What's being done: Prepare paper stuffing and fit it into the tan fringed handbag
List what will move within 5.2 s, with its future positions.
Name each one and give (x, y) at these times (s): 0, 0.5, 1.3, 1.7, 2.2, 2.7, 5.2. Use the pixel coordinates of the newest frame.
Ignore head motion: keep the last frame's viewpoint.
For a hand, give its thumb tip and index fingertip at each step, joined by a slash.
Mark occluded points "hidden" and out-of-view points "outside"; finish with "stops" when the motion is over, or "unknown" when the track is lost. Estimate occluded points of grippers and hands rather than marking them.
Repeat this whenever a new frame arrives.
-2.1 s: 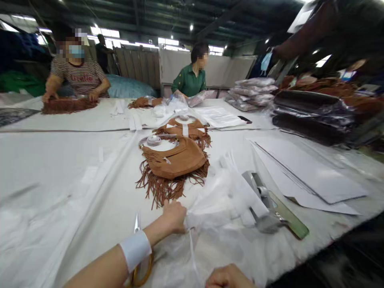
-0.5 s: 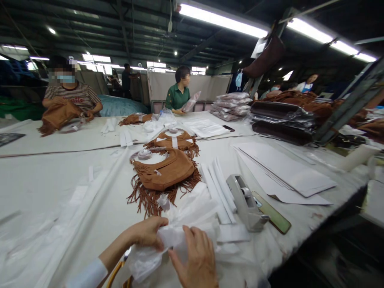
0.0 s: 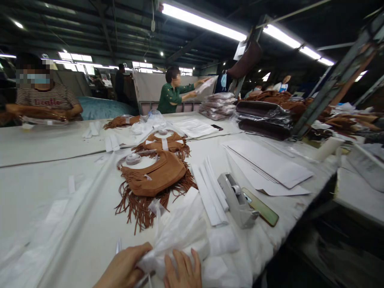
large bundle of white tissue paper strips: (179, 240) (175, 246) (177, 240) (180, 239) (182, 222) (182, 226) hidden
left hand: (139, 274)/(152, 261) (140, 272)/(149, 256) (144, 268)/(153, 256) (147, 269)/(155, 256) (153, 250)/(159, 237) (156, 252)/(165, 236) unknown
right hand: (169, 267)/(165, 257) (174, 283)/(171, 266) (161, 273)/(161, 260) (166, 259)/(163, 263) unknown

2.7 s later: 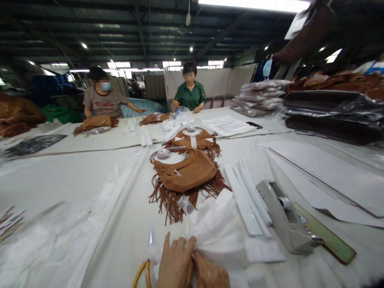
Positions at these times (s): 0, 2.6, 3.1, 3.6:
large bundle of white tissue paper strips: (215, 236) hidden (211, 211) (217, 238)

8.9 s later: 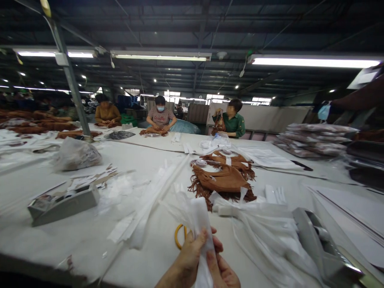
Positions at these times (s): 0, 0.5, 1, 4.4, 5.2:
small bunch of white tissue paper strips: (201, 232) (216, 236) (215, 259) (239, 263) (240, 265)
left hand: (207, 227)/(212, 232) (225, 246)/(226, 261) (213, 235)/(225, 249) (233, 232)/(244, 257) (236, 239)/(248, 253)
right hand: (208, 252)/(201, 244) (224, 237)/(217, 233) (224, 239)/(221, 240) (246, 252)/(240, 245) (246, 254)/(243, 248)

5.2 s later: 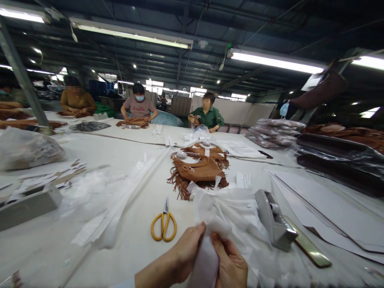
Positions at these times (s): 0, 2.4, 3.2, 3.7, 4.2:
small bunch of white tissue paper strips: (208, 244) hidden (178, 223) (200, 230) (204, 228)

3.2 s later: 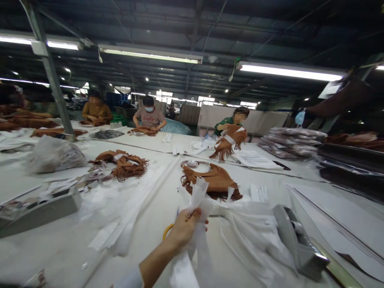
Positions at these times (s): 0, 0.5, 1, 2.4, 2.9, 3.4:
small bunch of white tissue paper strips: (193, 236) (218, 246) (221, 244) (181, 213) (179, 201) (211, 236)
left hand: (204, 207)/(208, 218) (225, 233)/(234, 246) (229, 246)/(235, 256) (185, 196)/(190, 204) (191, 177)/(193, 188) (205, 206)/(213, 216)

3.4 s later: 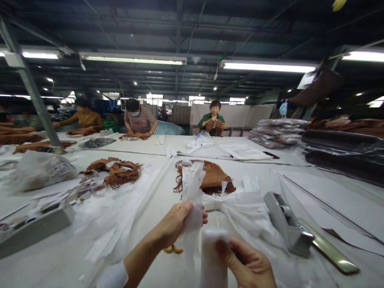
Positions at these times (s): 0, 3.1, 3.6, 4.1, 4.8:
small bunch of white tissue paper strips: (201, 228) (210, 231) (209, 230) (206, 233) (200, 272)
left hand: (194, 201)/(204, 210) (193, 226)/(209, 231) (207, 252)/(222, 257) (207, 247)/(219, 275) (213, 248)/(220, 262)

